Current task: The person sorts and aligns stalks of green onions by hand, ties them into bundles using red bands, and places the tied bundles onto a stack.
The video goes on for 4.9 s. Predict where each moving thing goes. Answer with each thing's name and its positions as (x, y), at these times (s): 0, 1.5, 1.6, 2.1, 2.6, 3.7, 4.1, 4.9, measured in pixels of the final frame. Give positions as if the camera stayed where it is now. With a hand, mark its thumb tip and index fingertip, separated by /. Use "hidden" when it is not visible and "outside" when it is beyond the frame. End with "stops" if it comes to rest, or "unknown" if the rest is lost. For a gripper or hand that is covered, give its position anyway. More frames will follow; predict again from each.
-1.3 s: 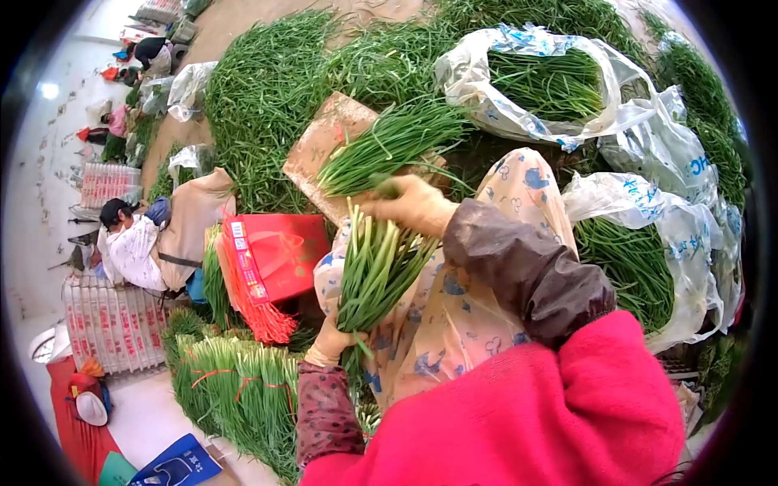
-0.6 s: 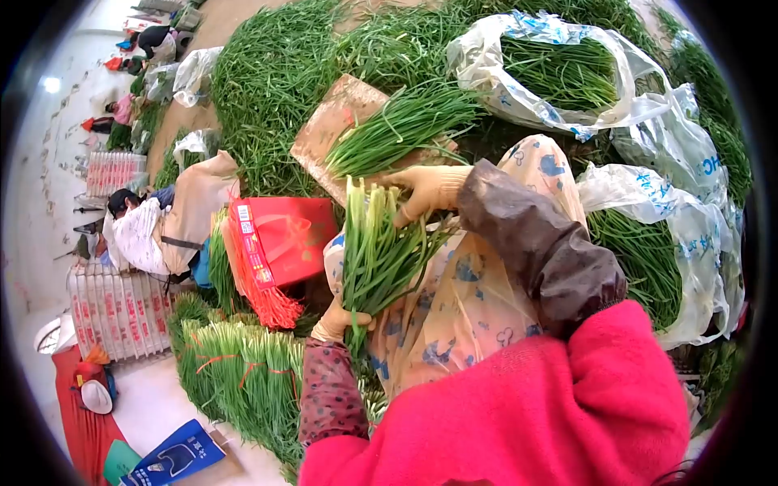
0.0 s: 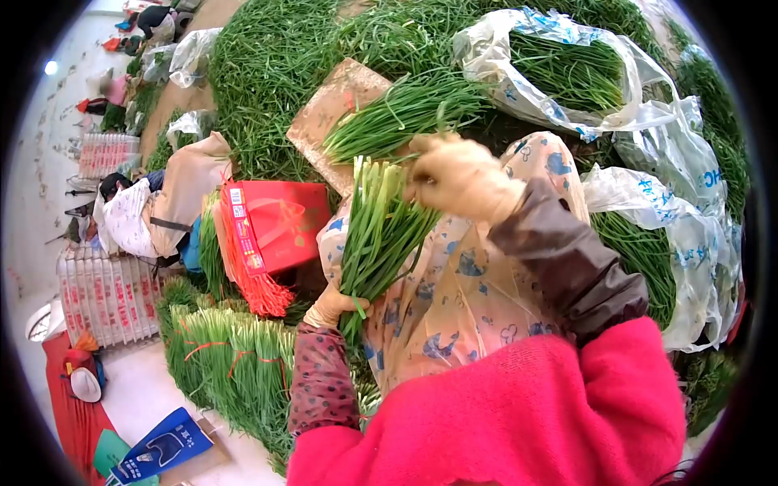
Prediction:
bunch of green onions: (374, 237) (373, 244) (370, 242) (363, 239) (345, 242) (331, 244) (325, 243) (409, 264)
left hand: (366, 304)/(368, 268) (361, 310)/(366, 274) (356, 310)/(362, 273) (349, 311)/(369, 277) (336, 311)/(361, 279) (327, 308)/(353, 282) (325, 310)/(355, 282) (404, 340)/(399, 295)
right hand: (417, 195)/(420, 171) (414, 110)/(417, 105) (431, 154)/(421, 130) (458, 124)/(459, 121) (411, 194)/(397, 186) (379, 140)/(379, 153) (435, 184)/(445, 182) (416, 154)/(363, 188)

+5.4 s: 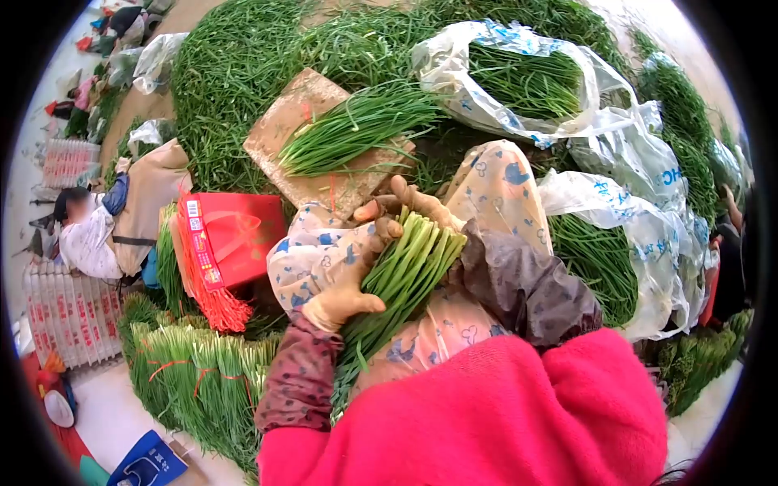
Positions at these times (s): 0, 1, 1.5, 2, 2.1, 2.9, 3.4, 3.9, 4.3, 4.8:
bunch of green onions: (395, 282) (407, 256) (382, 78) (309, 174) (312, 204) (385, 83) (408, 84) (411, 87) (410, 87) (419, 52)
left hand: (388, 309)/(388, 230) (389, 306)/(373, 241) (300, 256)/(288, 242) (322, 237)/(272, 134) (313, 200)/(273, 144) (298, 145)/(286, 128) (299, 83)/(297, 70) (323, 116)/(323, 114) (327, 66)/(325, 57) (287, 158)/(285, 158)
right hand: (403, 186)/(362, 211) (390, 192)/(387, 171) (363, 9)/outside (210, 169)/(178, 139) (211, 184)/(196, 140) (360, 108)/(360, 87) (385, 101)/(386, 82) (386, 103)/(391, 77) (386, 105)/(392, 79) (390, 68)/(389, 49)

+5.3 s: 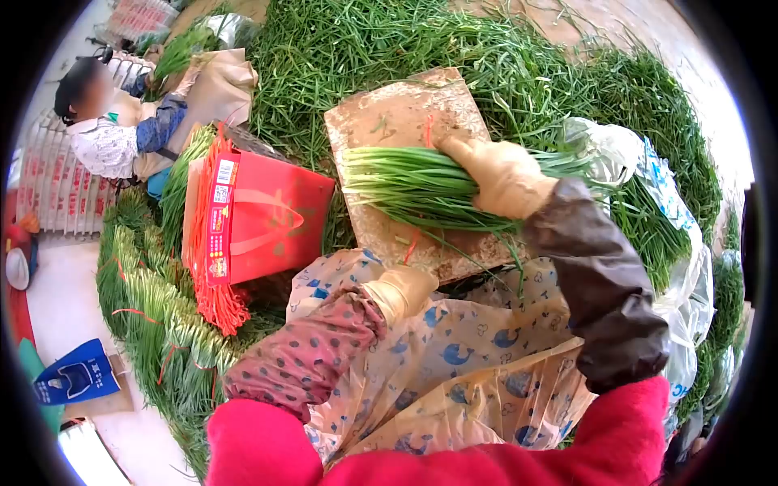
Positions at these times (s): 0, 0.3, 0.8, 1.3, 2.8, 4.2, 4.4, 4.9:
bunch of green onions: (444, 185) (455, 186) (466, 193) (503, 197) stops
bunch of green onions: hidden hidden hidden hidden (634, 247) (708, 195) (646, 239) (691, 257)
left hand: (420, 299)/(424, 288) (435, 245)/(453, 213) (413, 226)/(438, 150) (411, 224)/(434, 148) (408, 222)/(434, 147) (411, 225)/(434, 146) (414, 227)/(433, 147) (440, 256)/(479, 156)
right hand: (474, 190)/(447, 145) (460, 197)/(445, 148) (516, 231)/(516, 168) (645, 281)/(677, 271) (650, 286)/(660, 267) (716, 265)/(725, 246) (666, 297)/(667, 289) (700, 319)/(706, 304)

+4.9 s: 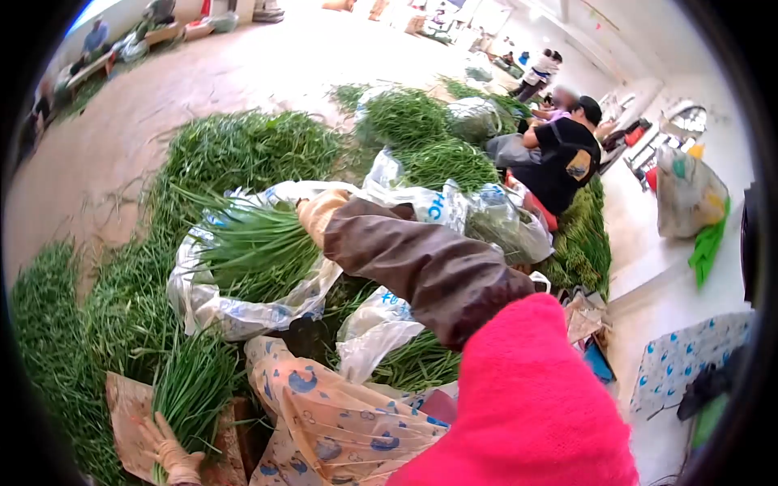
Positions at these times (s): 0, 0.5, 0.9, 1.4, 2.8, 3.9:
bunch of green onions: (255, 241) (115, 408) outside hidden outside outside
left hand: (210, 469)/(148, 418) (187, 433)/(212, 363) outside outside outside outside
right hand: (321, 225)/(313, 212) (199, 389)/(176, 348) outside outside outside (235, 383)/(231, 394)

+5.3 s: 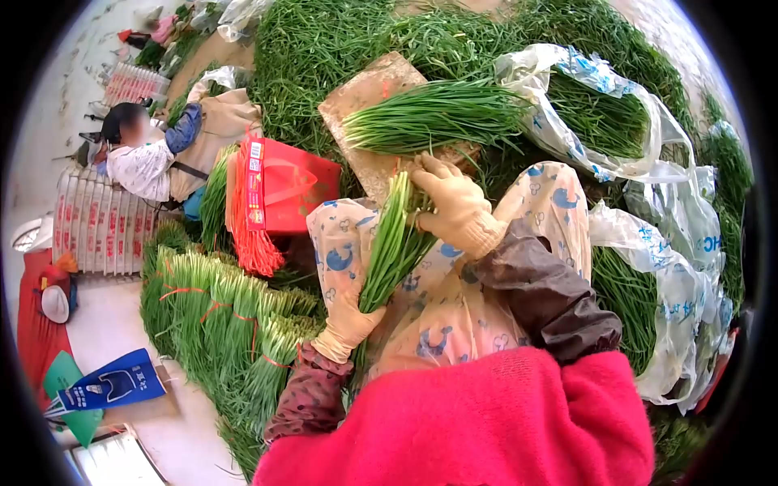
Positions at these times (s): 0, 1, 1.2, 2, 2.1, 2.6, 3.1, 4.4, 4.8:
bunch of green onions: (389, 258) (401, 288) (425, 285) (431, 282) (433, 281) (416, 280) (416, 282) (422, 286) (429, 280)
left hand: (383, 304)/(375, 259) (384, 314)/(371, 235) (425, 315)/(419, 262) (428, 308)/(417, 279) (428, 308)/(419, 279) (412, 295)/(406, 282) (409, 291)/(394, 258) (411, 298)/(392, 282) (418, 297)/(416, 284)
right hand: (418, 209)/(417, 176) (455, 171)/(405, 207) (442, 194)/(419, 204) (452, 221)/(455, 211) (487, 187)/(488, 184) (439, 261)/(435, 227) (439, 252)/(438, 243) (439, 252)/(436, 236) (475, 141)/(470, 147)

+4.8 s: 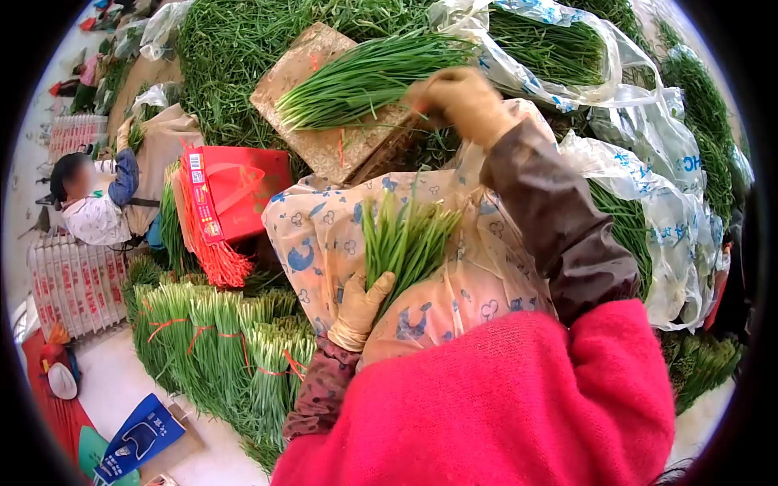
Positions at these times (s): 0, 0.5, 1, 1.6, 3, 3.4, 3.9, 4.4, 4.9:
bunch of green onions: (399, 253) (381, 260) (361, 261) (358, 265) (369, 273) (362, 288) (370, 270) (358, 277) (367, 272)
left hand: (391, 274)/(387, 259) (366, 270)/(343, 243) (330, 274)/(344, 258) (324, 277)/(342, 259) (338, 269)/(339, 256) (356, 264)/(342, 240) (344, 274)/(339, 252) (329, 287)/(345, 264) (337, 271)/(353, 239)
right hand: (416, 91)/(412, 99) (402, 210)/(397, 191) (443, 222)/(410, 178) (421, 221)/(392, 191) (448, 101)/(442, 81) (384, 276)/(372, 269) (429, 68)/(422, 69) (399, 265)/(365, 168) (358, 260)/(325, 188)

